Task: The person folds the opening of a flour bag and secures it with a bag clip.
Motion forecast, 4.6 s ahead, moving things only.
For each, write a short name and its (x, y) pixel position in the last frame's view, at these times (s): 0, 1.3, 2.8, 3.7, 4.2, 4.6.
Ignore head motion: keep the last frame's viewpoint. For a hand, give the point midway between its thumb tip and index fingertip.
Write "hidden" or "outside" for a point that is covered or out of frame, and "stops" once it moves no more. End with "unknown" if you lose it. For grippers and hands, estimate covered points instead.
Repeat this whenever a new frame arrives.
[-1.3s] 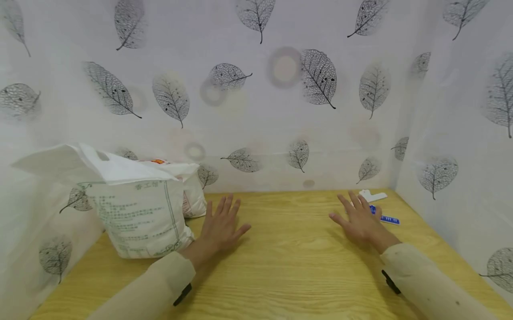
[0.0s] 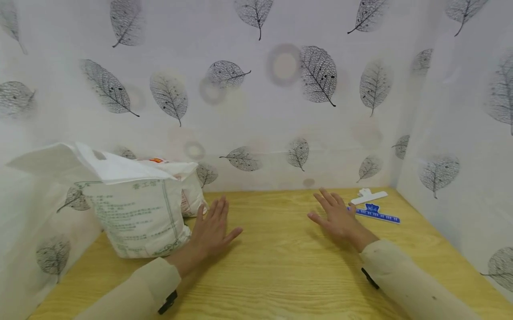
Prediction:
left hand: (233, 215) (225, 217) (222, 224) (214, 220) (209, 221) (204, 223)
right hand: (312, 204) (303, 205) (282, 208) (276, 207) (267, 209) (266, 209)

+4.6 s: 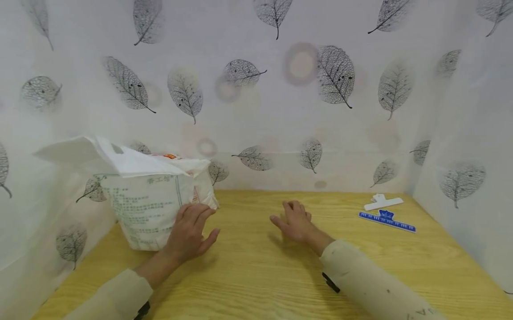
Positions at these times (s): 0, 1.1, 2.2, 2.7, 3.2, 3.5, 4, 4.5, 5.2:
left hand: (215, 220) (199, 222) (193, 219) (189, 220) (186, 218) (177, 218) (168, 219) stops
right hand: (277, 209) (269, 214) (256, 215) (247, 218) (243, 219) (237, 221) (231, 222) (225, 223) (222, 224)

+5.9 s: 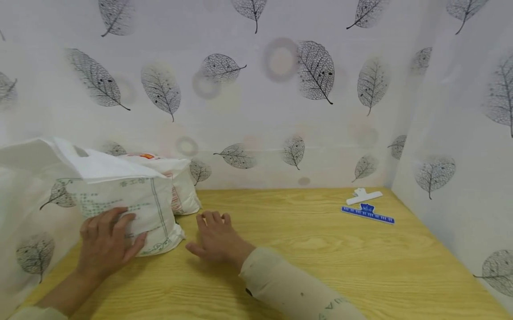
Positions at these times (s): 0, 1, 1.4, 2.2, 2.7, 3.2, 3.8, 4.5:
left hand: (134, 226) (116, 232) (100, 233) (97, 231) (106, 232) (115, 241) (120, 243) (121, 243)
right hand: (191, 231) (183, 235) (182, 234) (169, 236) (171, 236) (168, 242) (173, 251) (174, 255)

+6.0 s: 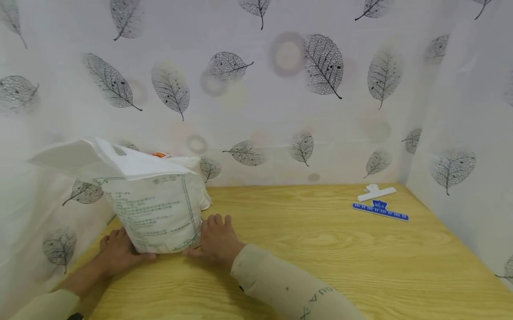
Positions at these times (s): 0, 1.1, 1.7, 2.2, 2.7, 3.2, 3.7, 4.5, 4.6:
white flour bag with green print: (151, 200) (164, 197) (173, 196) (180, 197) (182, 196) (187, 196) (190, 195) (196, 195) (197, 195)
left hand: (147, 240) (159, 237) (166, 235) (170, 235) (173, 234) (176, 234) (180, 233) (185, 232) (185, 232)
right hand: (197, 242) (208, 238) (215, 239) (219, 238) (222, 236) (226, 238) (228, 236) (234, 237) (234, 236)

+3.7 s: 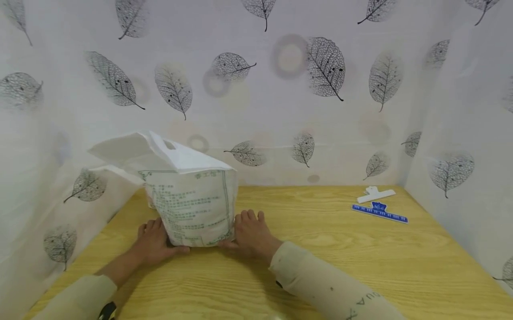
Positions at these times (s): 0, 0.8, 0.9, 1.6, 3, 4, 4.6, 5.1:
white flour bag with green print: (192, 194) (197, 194) (198, 194) (204, 193) (217, 192) (228, 191) (232, 190) (238, 190)
left hand: (180, 232) (186, 231) (186, 231) (192, 231) (202, 229) (211, 225) (215, 225) (220, 225)
right hand: (229, 236) (235, 236) (235, 236) (239, 233) (250, 232) (260, 234) (264, 233) (267, 232)

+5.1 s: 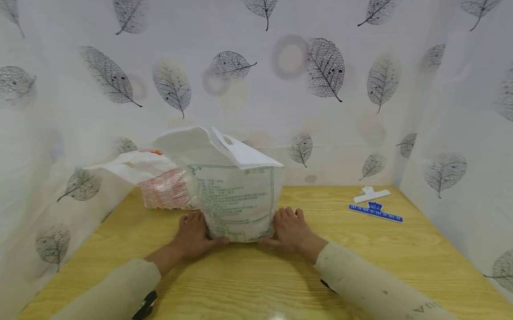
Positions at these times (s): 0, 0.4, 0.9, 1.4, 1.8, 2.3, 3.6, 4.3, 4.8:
white flour bag with green print: (236, 189) (240, 190) (245, 188) (249, 188) (254, 187) (260, 188) (268, 187) stops
left hand: (219, 225) (223, 226) (227, 227) (231, 228) (234, 229) (240, 228) (247, 228) (241, 222) (234, 201)
right hand: (266, 232) (269, 232) (273, 232) (278, 232) (281, 231) (285, 230) (292, 228) (293, 221) (304, 210)

